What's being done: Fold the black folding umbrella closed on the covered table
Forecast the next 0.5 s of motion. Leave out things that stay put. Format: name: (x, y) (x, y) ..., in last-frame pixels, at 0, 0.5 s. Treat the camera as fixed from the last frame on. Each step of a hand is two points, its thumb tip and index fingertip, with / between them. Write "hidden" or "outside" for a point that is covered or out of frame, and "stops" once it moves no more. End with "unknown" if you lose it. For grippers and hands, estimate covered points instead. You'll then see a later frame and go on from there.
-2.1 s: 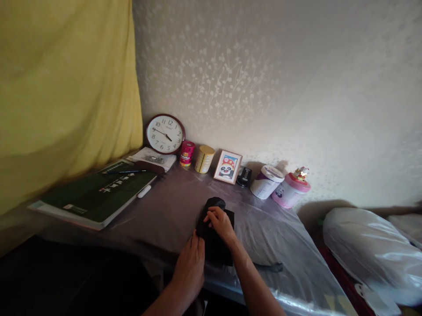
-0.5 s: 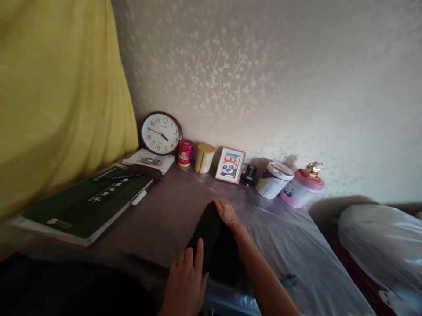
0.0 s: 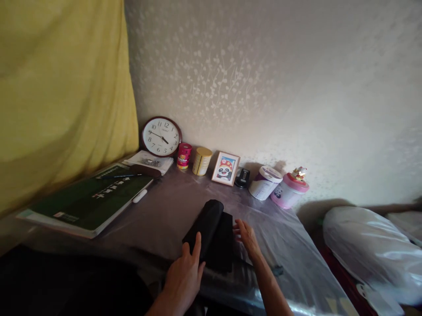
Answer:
right hand: (238, 219)/(233, 222) (224, 220)/(222, 220)

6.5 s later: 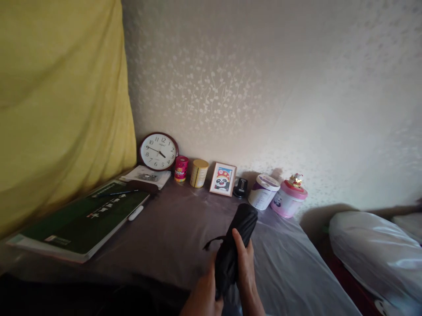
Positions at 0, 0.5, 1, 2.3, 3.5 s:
black folding umbrella: (234, 246) (234, 244) (231, 245) (216, 250) (213, 255)
left hand: (221, 299)/(220, 250) (213, 298)/(218, 247) (217, 289)/(218, 244) (200, 280)/(211, 247) (198, 285)/(199, 256)
right hand: (235, 231)/(235, 228) (234, 233)/(234, 230) (229, 234)/(231, 229) (225, 252)/(223, 252) (217, 234)/(215, 238)

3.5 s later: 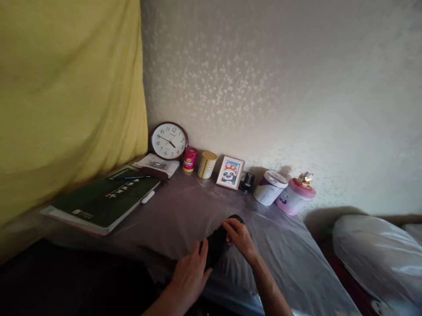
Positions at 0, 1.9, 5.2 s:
left hand: (204, 266)/(206, 241) (198, 247)/(194, 233) (197, 267)/(198, 234)
right hand: (224, 223)/(221, 226) (263, 263)/(256, 257) (251, 240)/(242, 227)

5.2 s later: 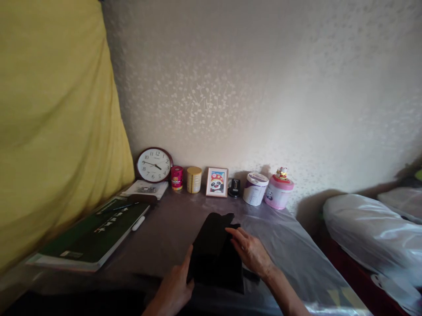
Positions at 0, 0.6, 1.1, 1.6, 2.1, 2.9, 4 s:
left hand: (191, 279)/(190, 246) (182, 289)/(194, 256) (189, 288)/(193, 263) (189, 283)/(210, 259) (191, 284)/(210, 260) (189, 285)/(202, 250) (190, 290)/(201, 254)
right hand: (235, 239)/(226, 229) (213, 224)/(207, 223) (201, 233)/(199, 234) (206, 241)/(202, 242) (217, 227)/(212, 224) unknown

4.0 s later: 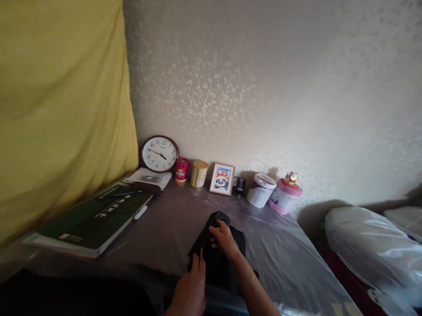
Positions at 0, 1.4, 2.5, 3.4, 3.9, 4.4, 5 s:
left hand: (192, 289)/(204, 252) (192, 289)/(207, 250) (199, 278)/(205, 246) (195, 285)/(204, 248) (198, 280)/(202, 256) (203, 277)/(211, 251) (194, 276)/(206, 251)
right hand: (211, 226)/(213, 220) (214, 220)/(208, 222) (245, 246)/(246, 244) (225, 219)/(225, 226) (212, 221)/(211, 220) (206, 234)/(200, 235) (215, 218)/(209, 218)

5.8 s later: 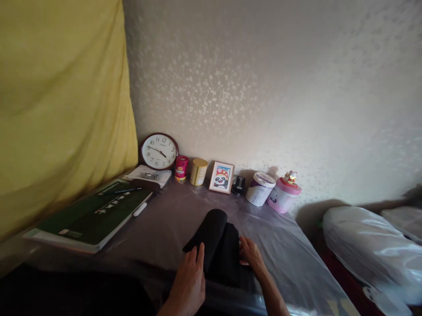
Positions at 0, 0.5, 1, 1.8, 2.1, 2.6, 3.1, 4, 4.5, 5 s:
black folding umbrella: (212, 245) (211, 244) (211, 246) (210, 245) (209, 245) (209, 243) (209, 243) (221, 240) (221, 247) (217, 247)
left hand: (197, 274)/(202, 244) (197, 272)/(201, 243) (197, 277)/(202, 246) (194, 275)/(207, 246) (195, 282)/(206, 247) (193, 276)/(201, 247) (192, 275)/(199, 247) (203, 260)/(203, 245) (203, 261)/(199, 267) (205, 272)/(204, 261)
right hand: (240, 236)/(238, 242) (238, 232)/(237, 242) (230, 218)/(227, 220) (210, 224)/(209, 217) (209, 231)/(204, 227) (224, 217)/(221, 211) (221, 216)/(218, 210) unknown

